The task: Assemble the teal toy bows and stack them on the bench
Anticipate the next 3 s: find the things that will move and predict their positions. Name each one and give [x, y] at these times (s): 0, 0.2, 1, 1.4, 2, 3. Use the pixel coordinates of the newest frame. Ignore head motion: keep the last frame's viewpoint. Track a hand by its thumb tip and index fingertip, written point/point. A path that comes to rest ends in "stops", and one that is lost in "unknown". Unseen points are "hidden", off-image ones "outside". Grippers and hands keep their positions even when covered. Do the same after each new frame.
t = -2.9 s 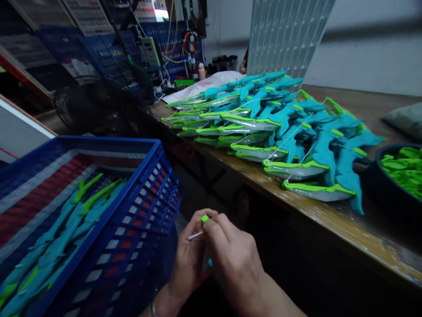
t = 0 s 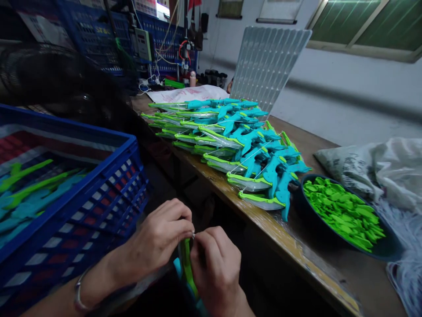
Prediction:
white bowstring: [193, 236] [195, 234] [202, 228] [202, 225] [202, 228] [203, 239]
left hand: [187, 228]/[190, 239] [190, 223]/[188, 235] [198, 220]/[198, 228] [200, 220]/[198, 229] [201, 225]/[198, 234] [202, 220]/[197, 235]
right hand: [199, 243]/[191, 244] [197, 245]/[185, 239] [206, 227]/[204, 232] [206, 231]/[200, 228] [208, 233]/[206, 239] [215, 240]/[211, 249]

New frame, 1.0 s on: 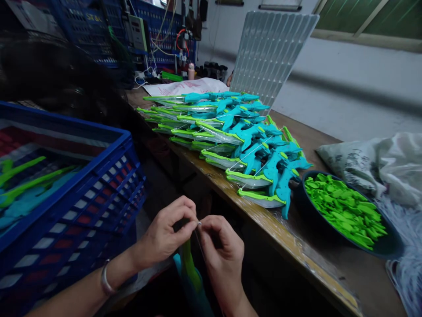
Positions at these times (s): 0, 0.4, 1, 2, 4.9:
white bowstring: [199, 229] [199, 226] [199, 229] [200, 240] hidden
right hand: [203, 228]/[200, 233] [203, 232]/[196, 229] [205, 234]/[202, 241] [212, 241]/[208, 250] unknown

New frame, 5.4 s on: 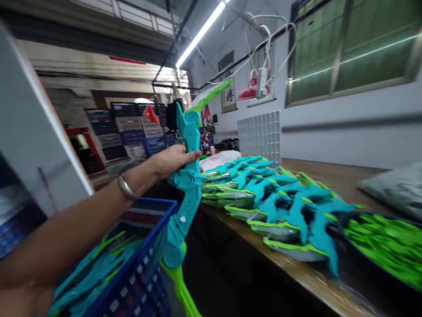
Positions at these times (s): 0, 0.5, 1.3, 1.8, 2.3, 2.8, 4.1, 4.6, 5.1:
teal and green toy bow: [189, 180] [251, 271] outside outside [243, 313] [242, 303] outside [230, 272] [240, 312]
small green plastic cap: hidden hidden [266, 312] outside [240, 311] outside outside outside outside
left hand: [206, 153]/[198, 164] [252, 245]/[244, 239] [248, 297]/[243, 286] [247, 298]/[243, 289] [242, 289]/[242, 291] [243, 303]/[242, 290] outside/[238, 296] unknown

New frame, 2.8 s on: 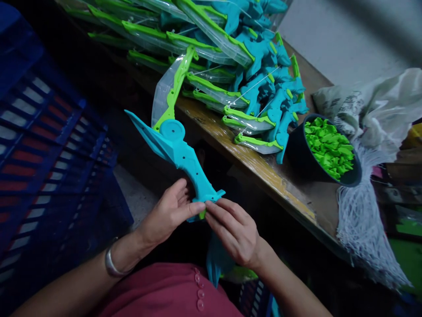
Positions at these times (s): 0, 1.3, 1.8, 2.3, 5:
teal and green toy bow: [204, 201] [203, 217] [194, 177] [204, 214] hidden
small green plastic cap: [202, 215] [205, 224] [206, 226] [206, 229] hidden
left hand: [207, 202]/[204, 188] [206, 228]/[199, 194] unknown
right hand: [216, 227]/[205, 216] [210, 231]/[208, 212] [96, 235]/[95, 190] [168, 220]/[168, 195] unknown

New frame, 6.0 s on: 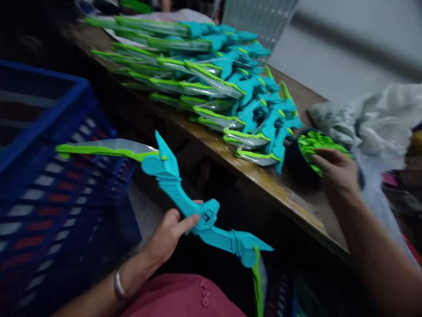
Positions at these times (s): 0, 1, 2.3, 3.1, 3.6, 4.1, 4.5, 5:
teal and green toy bow: [204, 217] [215, 222] [214, 232] [195, 232] [200, 217] [202, 227] [209, 241] [198, 238]
small green plastic cap: hidden hidden hidden [200, 227] [200, 216] [202, 229] [210, 244] [198, 241]
white bowstring: hidden hidden hidden hidden hidden [357, 211] [225, 225] [219, 218]
left hand: [201, 213]/[202, 202] [215, 228]/[214, 212] [215, 240]/[213, 227] [193, 216]/[195, 208] [197, 192]/[197, 194] [199, 209]/[207, 202] [207, 222]/[219, 211] [195, 224]/[198, 217]

